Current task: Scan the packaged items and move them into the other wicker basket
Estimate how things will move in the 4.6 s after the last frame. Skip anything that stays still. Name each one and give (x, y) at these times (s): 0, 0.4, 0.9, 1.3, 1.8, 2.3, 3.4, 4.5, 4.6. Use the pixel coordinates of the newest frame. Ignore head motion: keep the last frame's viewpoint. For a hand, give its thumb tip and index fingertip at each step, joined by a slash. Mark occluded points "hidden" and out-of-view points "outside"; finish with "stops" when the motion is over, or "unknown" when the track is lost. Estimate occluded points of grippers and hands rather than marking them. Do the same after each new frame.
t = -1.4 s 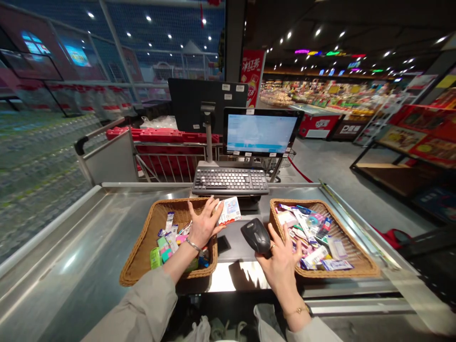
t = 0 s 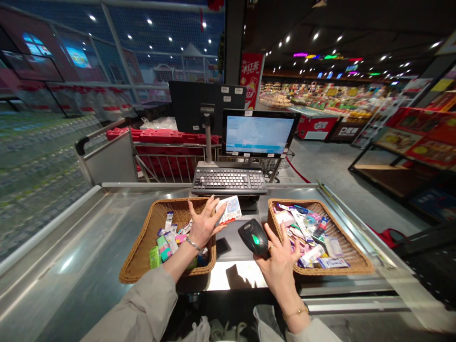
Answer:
black handheld barcode scanner: (254, 237) (256, 235) (271, 231) (288, 229) (315, 232) (344, 239) (269, 220) (224, 230) (224, 229)
flat white and orange chocolate box: (229, 210) (230, 209) (242, 207) (256, 206) (279, 212) (301, 215) (303, 225) stops
left hand: (225, 221)/(227, 205) (227, 220)/(228, 204) (240, 217)/(242, 201) (254, 216)/(257, 200) (281, 223)/(283, 204) (303, 224)/(307, 206) (232, 222)/(233, 207) (170, 247)/(177, 235) (169, 246)/(176, 235)
right hand: (261, 250)/(260, 248) (263, 247)/(262, 242) (275, 242)/(275, 241) (289, 240)/(290, 236) (311, 239)/(318, 232) (338, 245)/(344, 243) (269, 230)/(271, 222) (225, 239)/(226, 238) (225, 238)/(226, 237)

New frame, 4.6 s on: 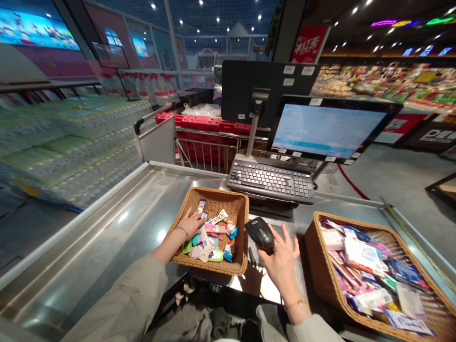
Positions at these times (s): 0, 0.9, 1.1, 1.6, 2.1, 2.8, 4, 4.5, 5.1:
black handheld barcode scanner: (260, 234) (261, 233) (263, 233) (265, 232) (270, 233) (276, 233) (300, 246) (305, 247) (308, 245)
long white and purple snack stick: hidden (216, 227) (216, 225) (216, 226) (217, 226) (234, 209) (277, 214) (284, 214) (287, 214)
left hand: (199, 232)/(206, 223) (207, 227)/(204, 224) (209, 225)/(206, 222) (206, 230)/(208, 221) (206, 228)/(206, 224) (222, 214)/(220, 212) (260, 217)/(259, 215) (266, 217)/(266, 215) (267, 215)/(267, 214)
right hand: (261, 245)/(261, 243) (262, 244)/(262, 243) (263, 243)/(264, 241) (266, 244)/(267, 239) (270, 245)/(270, 240) (279, 247)/(279, 244) (305, 262)/(304, 258) (312, 264)/(310, 258) (314, 261)/(313, 255)

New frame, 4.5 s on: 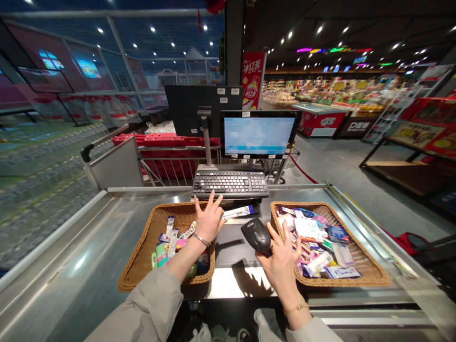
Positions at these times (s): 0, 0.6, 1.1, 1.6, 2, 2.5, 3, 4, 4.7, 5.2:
black handheld barcode scanner: (256, 236) (258, 234) (269, 232) (281, 235) (293, 237) (316, 241) (346, 249) (336, 244) (266, 227) (246, 231)
long white and purple snack stick: (238, 212) (240, 211) (245, 210) (254, 211) (264, 212) (280, 214) (299, 220) (307, 254) stops
left hand: (224, 218)/(224, 217) (225, 217)/(225, 216) (231, 216)/(230, 214) (240, 216)/(238, 214) (249, 216)/(248, 214) (265, 216)/(264, 215) (288, 223)/(285, 219) (292, 238)/(288, 218) (230, 234)/(226, 218) (198, 233)/(195, 222)
right hand: (263, 249)/(261, 244) (264, 246)/(263, 241) (272, 244)/(272, 236) (282, 244)/(284, 237) (293, 246)/(297, 243) (312, 250)/(318, 247) (338, 256)/(355, 250) (328, 251)/(342, 244) (264, 237)/(269, 230) (247, 242)/(249, 240)

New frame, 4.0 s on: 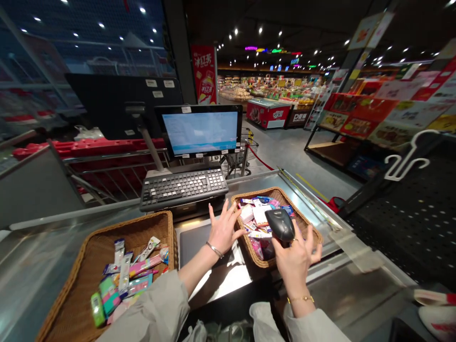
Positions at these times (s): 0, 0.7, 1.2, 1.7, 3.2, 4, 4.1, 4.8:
black handheld barcode scanner: (281, 226) (222, 228) (204, 236) (195, 242) (195, 239) (199, 239) stops
blue and white chocolate egg: hidden hidden (160, 260) (160, 260) (157, 252) (149, 250) stops
left hand: (247, 231)/(243, 212) (186, 245)/(180, 228) (150, 254)/(146, 242) (143, 260)/(143, 248) (156, 259)/(159, 245) (151, 256)/(151, 239) (152, 256)/(150, 240) (149, 255)/(153, 242)
right hand: (276, 235)/(286, 224) (221, 239)/(226, 229) (205, 248)/(208, 245) (196, 254)/(200, 252) (195, 251)/(198, 246) (201, 251)/(203, 242) (202, 250)/(204, 242) (202, 251)/(205, 246)

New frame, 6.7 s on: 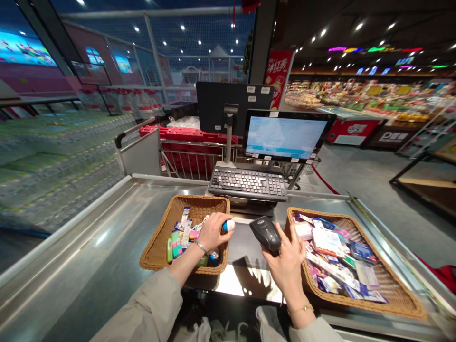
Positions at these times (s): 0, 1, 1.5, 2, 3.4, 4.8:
black handheld barcode scanner: (265, 233) (267, 234) (260, 239) (261, 240) (270, 236) (279, 243)
blue and white chocolate egg: (228, 226) (229, 231) (228, 225) (236, 216) (245, 213) (246, 211)
left hand: (230, 231)/(232, 219) (226, 238)/(228, 223) (223, 230)/(227, 216) (230, 221)/(236, 207) (241, 215)/(247, 202) (243, 214)/(249, 201)
right hand: (266, 245)/(268, 237) (268, 247)/(270, 243) (266, 251)/(265, 247) (269, 251)/(267, 248) (280, 251)/(277, 245) (288, 257)/(284, 252)

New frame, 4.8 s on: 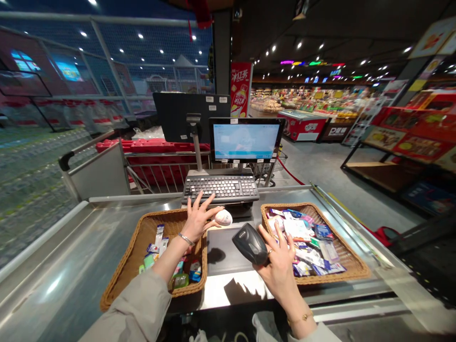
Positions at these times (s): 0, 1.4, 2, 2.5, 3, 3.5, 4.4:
black handheld barcode scanner: (251, 244) (326, 240) (357, 251) (374, 257) (319, 235) (266, 230) (219, 252)
blue and white chocolate egg: (223, 218) (278, 224) (293, 236) (318, 254) stops
left hand: (217, 222)/(221, 208) (278, 230)/(283, 213) (296, 241)/(303, 226) (313, 240)/(320, 224) (275, 232)/(276, 215) (222, 233)/(222, 218) (181, 258)/(182, 240)
right hand: (260, 256)/(256, 251) (321, 249)/(331, 239) (350, 257)/(357, 253) (363, 263)/(368, 261) (312, 244)/(319, 240) (263, 241)/(266, 232) (223, 265)/(224, 262)

